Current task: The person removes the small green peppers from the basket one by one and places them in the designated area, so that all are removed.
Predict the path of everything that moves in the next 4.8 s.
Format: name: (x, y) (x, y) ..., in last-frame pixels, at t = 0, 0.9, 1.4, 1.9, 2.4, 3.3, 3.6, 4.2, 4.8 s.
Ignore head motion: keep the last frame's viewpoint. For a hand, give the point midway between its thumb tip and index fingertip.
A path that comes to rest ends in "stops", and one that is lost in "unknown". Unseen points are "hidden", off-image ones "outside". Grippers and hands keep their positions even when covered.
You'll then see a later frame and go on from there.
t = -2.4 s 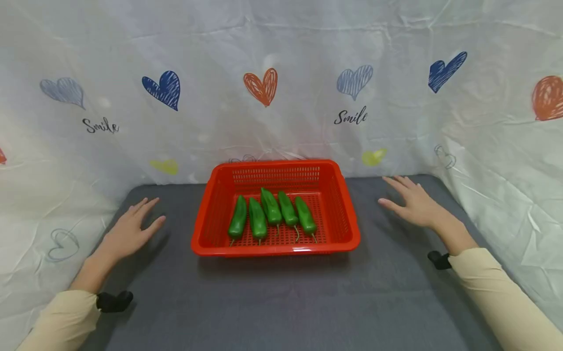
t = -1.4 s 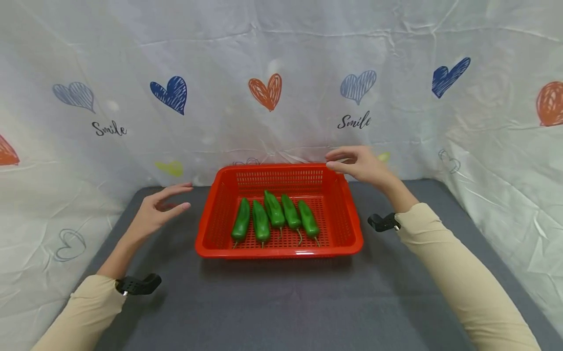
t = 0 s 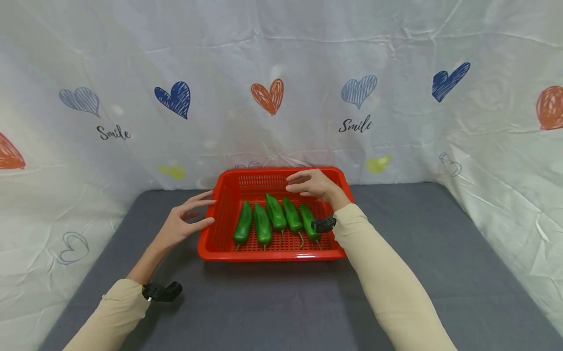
right hand: (285, 185) (288, 195) (291, 201) stops

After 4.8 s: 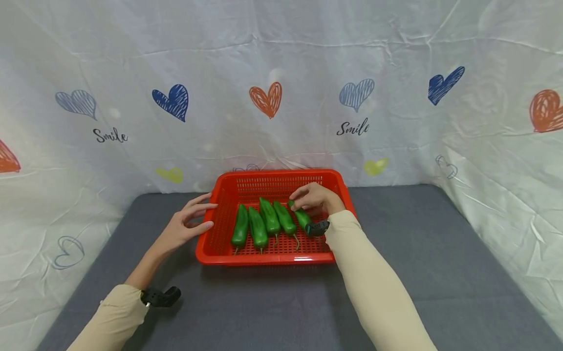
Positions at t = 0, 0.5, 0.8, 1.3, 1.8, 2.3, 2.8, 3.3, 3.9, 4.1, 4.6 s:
small green pepper: (302, 217) (295, 211) (290, 206) (292, 198) (296, 190) (313, 182) (338, 178) (357, 177) (363, 193) (363, 199) (362, 206)
right hand: (289, 205) (282, 194) (278, 189) (281, 180) (287, 170) (307, 162) (333, 158) (354, 158) (359, 177) (359, 183) (358, 190)

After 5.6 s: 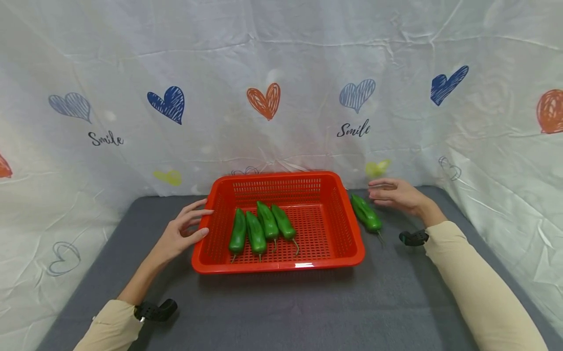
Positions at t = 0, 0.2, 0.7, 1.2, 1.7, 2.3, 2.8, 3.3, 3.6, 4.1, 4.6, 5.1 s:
right hand: (369, 190) (368, 184) (349, 171) (323, 162) (297, 161) (276, 169) (270, 182) (269, 189) (270, 194) (272, 203) (271, 208) (271, 211)

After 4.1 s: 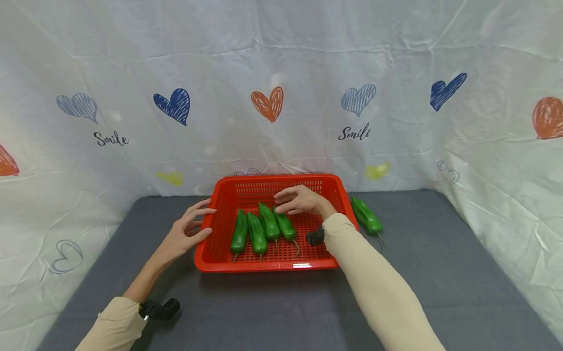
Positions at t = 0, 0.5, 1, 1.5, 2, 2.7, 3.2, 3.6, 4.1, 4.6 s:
small green pepper: (285, 224) (285, 226) (284, 225) (286, 225) (285, 222) (280, 209) (278, 204) (278, 200) (286, 194) (297, 193)
right hand: (273, 204) (273, 209) (272, 212) (274, 212) (273, 207) (271, 194) (270, 188) (271, 181) (281, 176) (291, 175)

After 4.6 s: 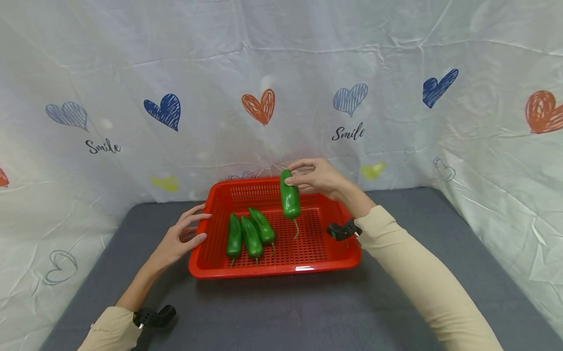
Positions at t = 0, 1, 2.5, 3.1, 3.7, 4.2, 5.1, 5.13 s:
small green pepper: (290, 195) (325, 194) (370, 197) (378, 203) (379, 204) (380, 210) stops
right hand: (285, 177) (322, 175) (367, 179) (375, 186) (375, 187) (374, 194) (375, 199) (376, 199)

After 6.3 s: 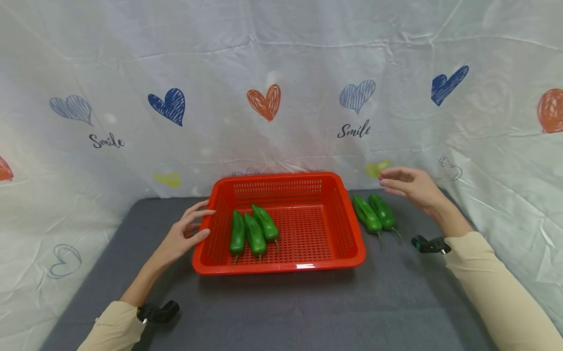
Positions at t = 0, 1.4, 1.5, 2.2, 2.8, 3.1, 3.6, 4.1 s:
right hand: (380, 180) (322, 160) (317, 160) (288, 163) (270, 173) (264, 179) (259, 186) (257, 197)

